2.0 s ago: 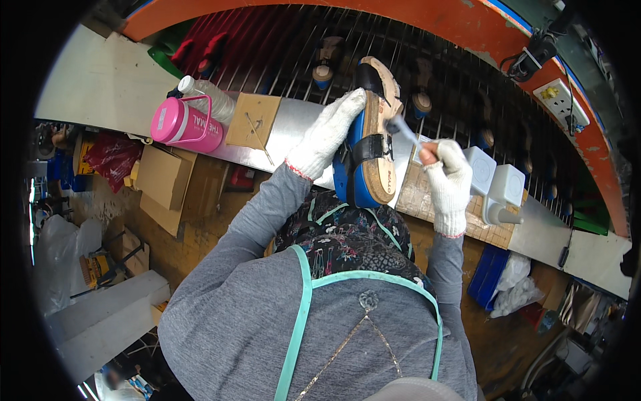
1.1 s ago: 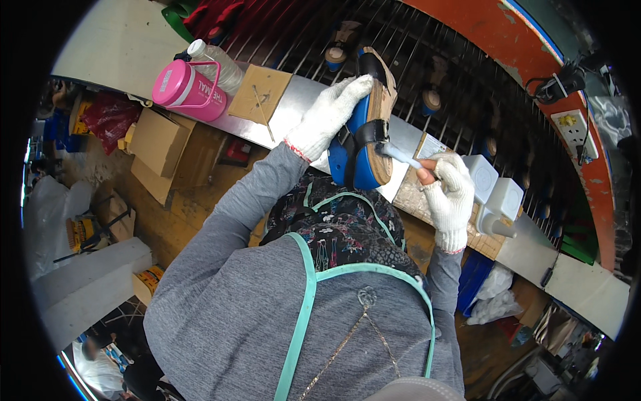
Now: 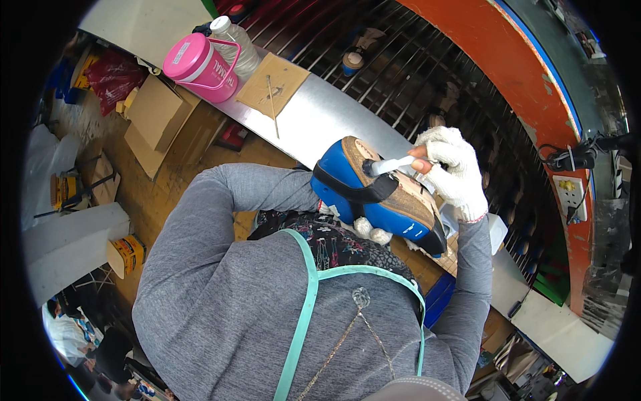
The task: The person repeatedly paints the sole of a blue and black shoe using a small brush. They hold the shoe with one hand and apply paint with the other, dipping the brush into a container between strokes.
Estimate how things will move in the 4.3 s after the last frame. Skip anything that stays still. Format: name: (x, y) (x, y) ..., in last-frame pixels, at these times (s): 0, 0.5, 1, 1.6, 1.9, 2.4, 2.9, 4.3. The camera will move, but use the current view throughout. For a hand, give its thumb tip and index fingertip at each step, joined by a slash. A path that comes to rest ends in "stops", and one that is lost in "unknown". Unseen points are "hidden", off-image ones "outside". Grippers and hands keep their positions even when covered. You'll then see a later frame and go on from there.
black-strapped sandal on blue last: (379, 195) (378, 150) (369, 90) (307, 27) (298, 23) (283, 17) stops
black-strapped sandal on blue last: (357, 55) (357, 55) (357, 55) (357, 55) (357, 55) (361, 80) (365, 113) (444, 206)
small white brush: (393, 164) (409, 148) (413, 82) (400, 101) (387, 93) (404, 114) (422, 138) (436, 241)
left hand: (413, 188)/(422, 203) (395, 128)/(404, 151) (340, 73)/(377, 91) (294, 21)/(315, 27) (278, 14)/(292, 9) (285, 39)/(290, 55) (344, 104)/(364, 110) (443, 197)/(464, 171)
right hand: (413, 167)/(412, 155) (430, 167)/(433, 162) (425, 106)/(432, 107) (403, 118)/(402, 120) (390, 109)/(387, 111) (332, 56)/(342, 54) (399, 149)/(408, 149) (431, 251)/(433, 252)

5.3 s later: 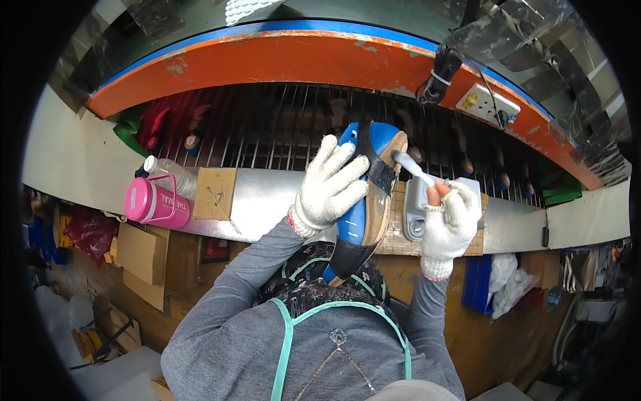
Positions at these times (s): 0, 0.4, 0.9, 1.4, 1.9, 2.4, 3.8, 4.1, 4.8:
black-strapped sandal on blue last: (365, 200) (360, 186) (362, 180) (363, 171) (356, 178) (347, 171) (333, 170) (328, 169) (332, 165)
small white brush: (416, 169) (401, 175) (407, 163) (401, 182) (393, 178) (387, 165) (368, 213) (368, 190) (366, 217)
left hand: (358, 194)/(362, 187) (353, 179)/(355, 168) (353, 171)/(355, 161) (355, 164)/(354, 152) (346, 169)/(349, 164) (338, 162)/(341, 159) (327, 160)/(324, 141) (323, 160)/(320, 140) (323, 159)/(320, 133)
right hand: (428, 193)/(438, 183) (421, 190)/(428, 180) (425, 182)/(434, 172) (415, 195)/(418, 186) (409, 202)/(418, 193) (405, 184)/(416, 173) (376, 232)/(376, 230) (378, 211)/(381, 207) (375, 230)/(379, 224)

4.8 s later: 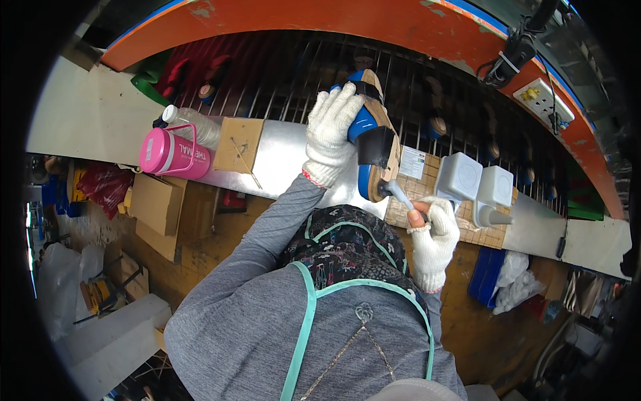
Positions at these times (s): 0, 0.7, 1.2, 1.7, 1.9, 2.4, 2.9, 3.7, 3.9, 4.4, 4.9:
black-strapped sandal on blue last: (372, 133) (384, 129) (404, 155) (411, 175) (411, 185) (398, 196) (347, 169) (410, 179) (399, 178) (387, 165) (394, 160)
small white brush: (401, 195) (416, 170) (430, 166) (435, 174) (432, 188) (449, 218) (444, 217) (440, 187) (434, 166) (424, 143) (440, 141)
left hand: (361, 124)/(363, 97) (371, 122)/(374, 95) (394, 164)/(395, 133) (394, 223)/(409, 189) (395, 237)/(416, 205) (379, 234)/(398, 212) (345, 144)/(376, 148) (410, 153)/(416, 154) (404, 157)/(408, 154) (392, 144)/(395, 143) (387, 112)/(409, 123)
right hand: (408, 211)/(412, 205) (422, 189)/(429, 183) (439, 182)/(448, 171) (444, 189)/(451, 178) (438, 201)/(446, 192) (450, 231)/(451, 228) (446, 232)/(448, 233) (446, 208)/(455, 200) (440, 188)/(447, 181) (438, 161)/(446, 151) (445, 166)/(450, 161)

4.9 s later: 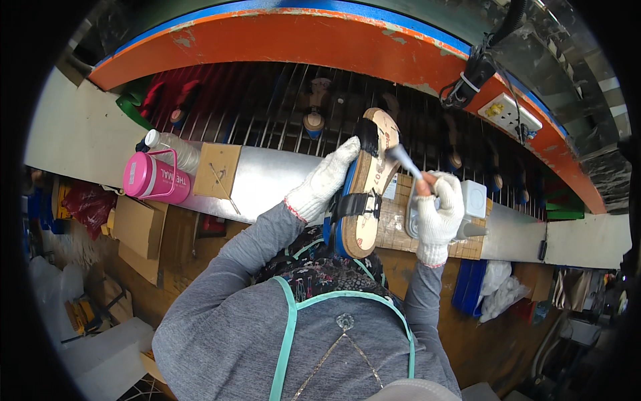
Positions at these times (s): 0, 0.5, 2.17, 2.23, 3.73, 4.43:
black-strapped sandal on blue last: (364, 183) (353, 187) (330, 180) (328, 179) (333, 220) (346, 243)
small white brush: (408, 162) (384, 179) (369, 226) (368, 225) (342, 199) (355, 207)
left hand: (355, 139)/(378, 147) (345, 153)/(360, 155) (323, 142)/(328, 140) (321, 143)/(325, 141) (345, 192)/(380, 229) (355, 185)/(356, 233)
right hand: (413, 186)/(418, 181) (394, 198)/(402, 191) (380, 235)/(383, 228) (382, 239)/(384, 232) (358, 198)/(355, 184) (374, 200)/(369, 188)

